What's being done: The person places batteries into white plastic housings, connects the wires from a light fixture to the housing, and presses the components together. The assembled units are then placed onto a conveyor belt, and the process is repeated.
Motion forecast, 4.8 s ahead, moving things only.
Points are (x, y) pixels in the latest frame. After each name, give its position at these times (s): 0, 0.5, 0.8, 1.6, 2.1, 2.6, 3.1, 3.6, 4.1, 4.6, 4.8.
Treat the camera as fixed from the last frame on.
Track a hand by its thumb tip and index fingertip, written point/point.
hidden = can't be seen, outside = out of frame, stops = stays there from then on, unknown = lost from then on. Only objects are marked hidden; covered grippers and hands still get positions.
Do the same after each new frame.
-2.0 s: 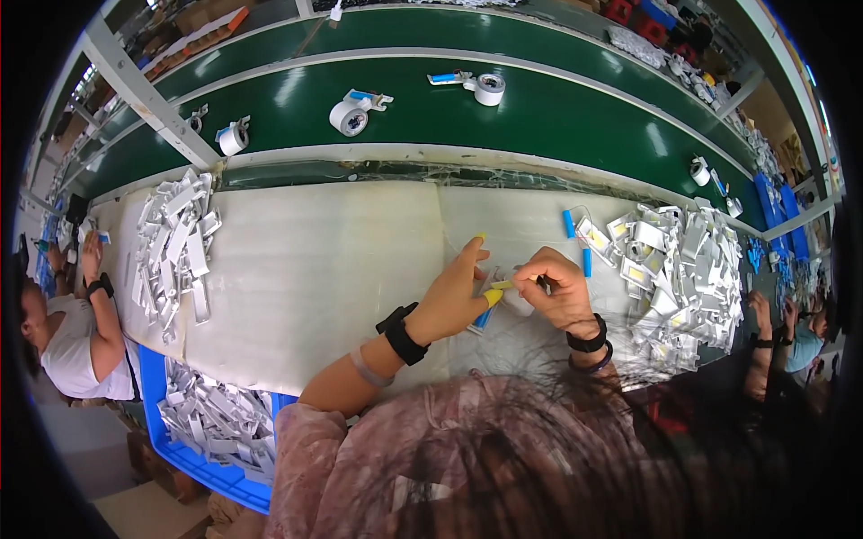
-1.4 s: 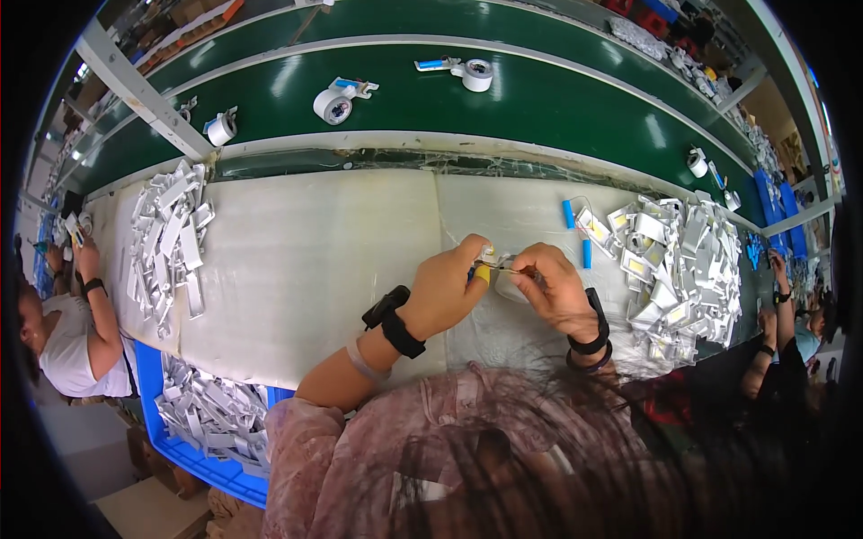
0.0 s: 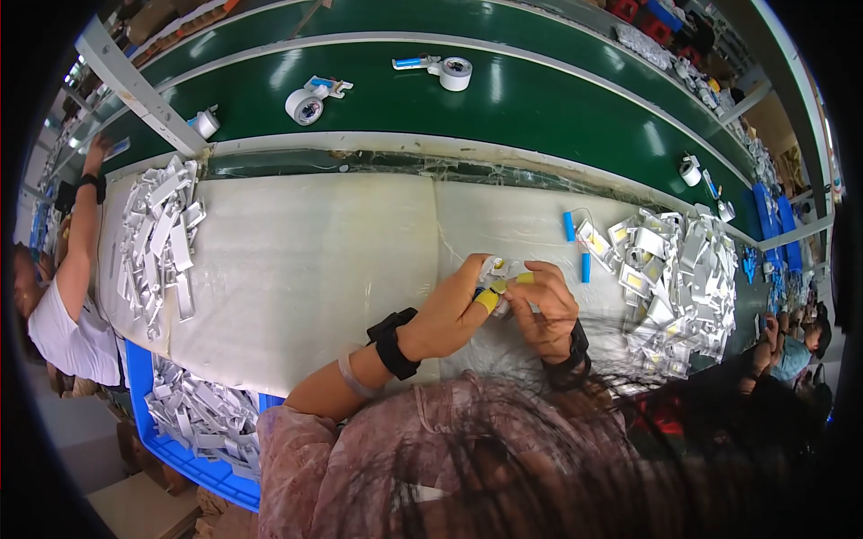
white lamp unit with wired battery housing: (498, 280) (497, 285) (495, 288) (490, 274) (505, 94) stops
white lamp unit with wired battery housing: (690, 170) (690, 170) (690, 170) (690, 170) (690, 170) (675, 140) (603, 217) (505, 292) (530, 311) (500, 310) (501, 310)
left hand: (483, 294)/(496, 268) (489, 296)/(498, 270) (497, 303)/(502, 270) (468, 267)/(470, 233) (460, 286)/(463, 250) (462, 310)/(487, 274) (478, 279)/(468, 223) (454, 276)/(472, 239) (487, 299)/(498, 247) (476, 282)/(479, 244) (482, 286)/(474, 246)
right hand: (510, 293)/(512, 286) (506, 296)/(511, 287) (508, 295)/(512, 287) (505, 259)/(509, 252) (610, 135)/(621, 120) (654, 152)/(665, 143) (579, 234)/(573, 206) (495, 265)/(501, 248) (517, 261)/(502, 256) (497, 318)/(489, 302) (496, 294)/(496, 283)

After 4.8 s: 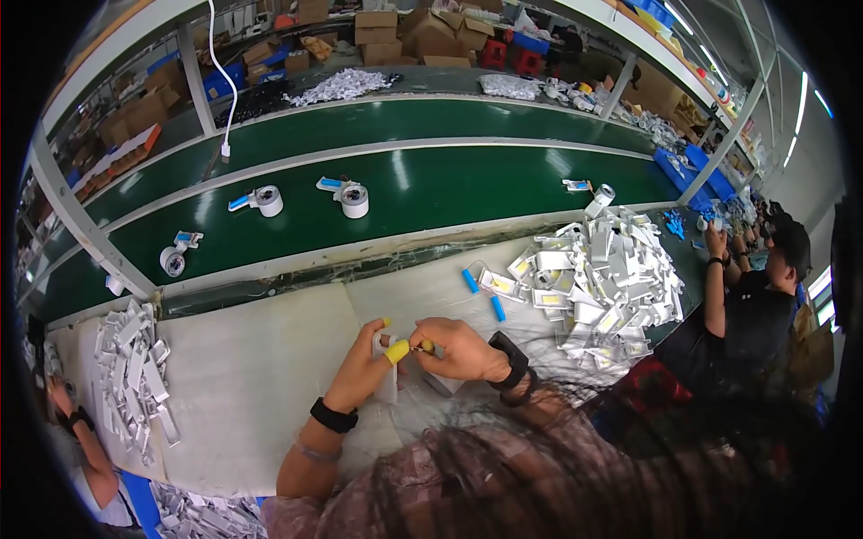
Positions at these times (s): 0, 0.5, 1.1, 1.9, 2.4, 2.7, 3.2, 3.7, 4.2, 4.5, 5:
white lamp unit with wired battery housing: (407, 364) (401, 341) (397, 342) (405, 342) (410, 343) (412, 341) (416, 341) (418, 343) (406, 343) (391, 243) (315, 199)
white lamp unit with wired battery housing: (596, 193) (596, 193) (596, 193) (596, 193) (596, 193) (596, 193) (596, 193) (596, 193) (596, 193) (596, 193) (557, 193)
left hand: (408, 357)/(394, 328) (392, 343)/(385, 317) (392, 343)/(397, 319) (397, 361)/(411, 328) (401, 361)/(411, 329) (417, 357)/(413, 326) (413, 360)/(413, 332) (413, 358)/(413, 333) (402, 353)/(384, 317) (383, 340)/(369, 309) (392, 371)/(394, 343)
right hand: (420, 358)/(416, 349) (417, 335)/(420, 326) (420, 344)/(420, 339) (421, 351)/(420, 345) (421, 351)/(421, 343) (422, 350)/(423, 342) (423, 350)/(421, 343) (421, 353)/(420, 345) (411, 336)/(406, 328) (406, 220)/(406, 212) (535, 203)/(547, 190)

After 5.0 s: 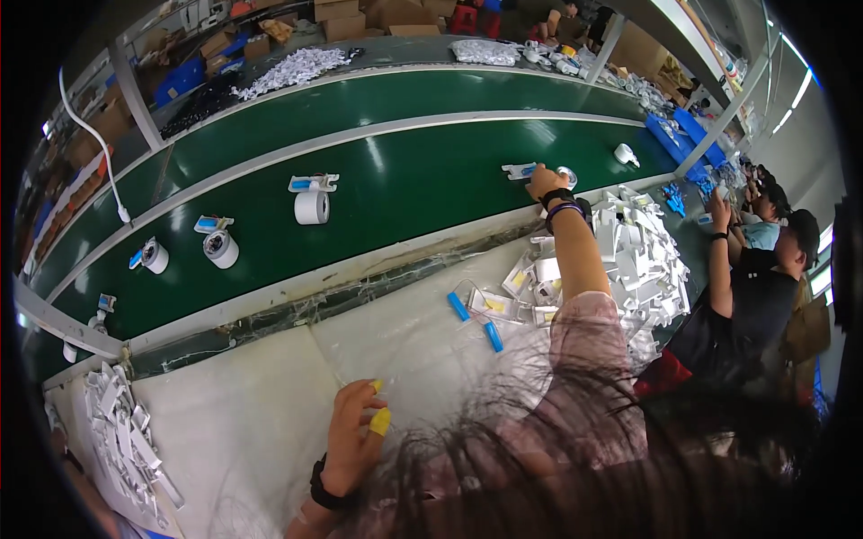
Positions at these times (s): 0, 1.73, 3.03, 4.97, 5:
white lamp unit with wired battery housing: (553, 177) (393, 430) (393, 425) (350, 251) (350, 251)
left hand: (380, 418)/(378, 389) (365, 399)/(355, 374) (406, 427)/(404, 398) (395, 400)/(385, 372) (401, 403)/(395, 376)
right hand: (527, 186)/(540, 170) (411, 407)/(412, 397) (422, 412)/(421, 410) (413, 263)/(410, 254) (430, 276)/(427, 268)

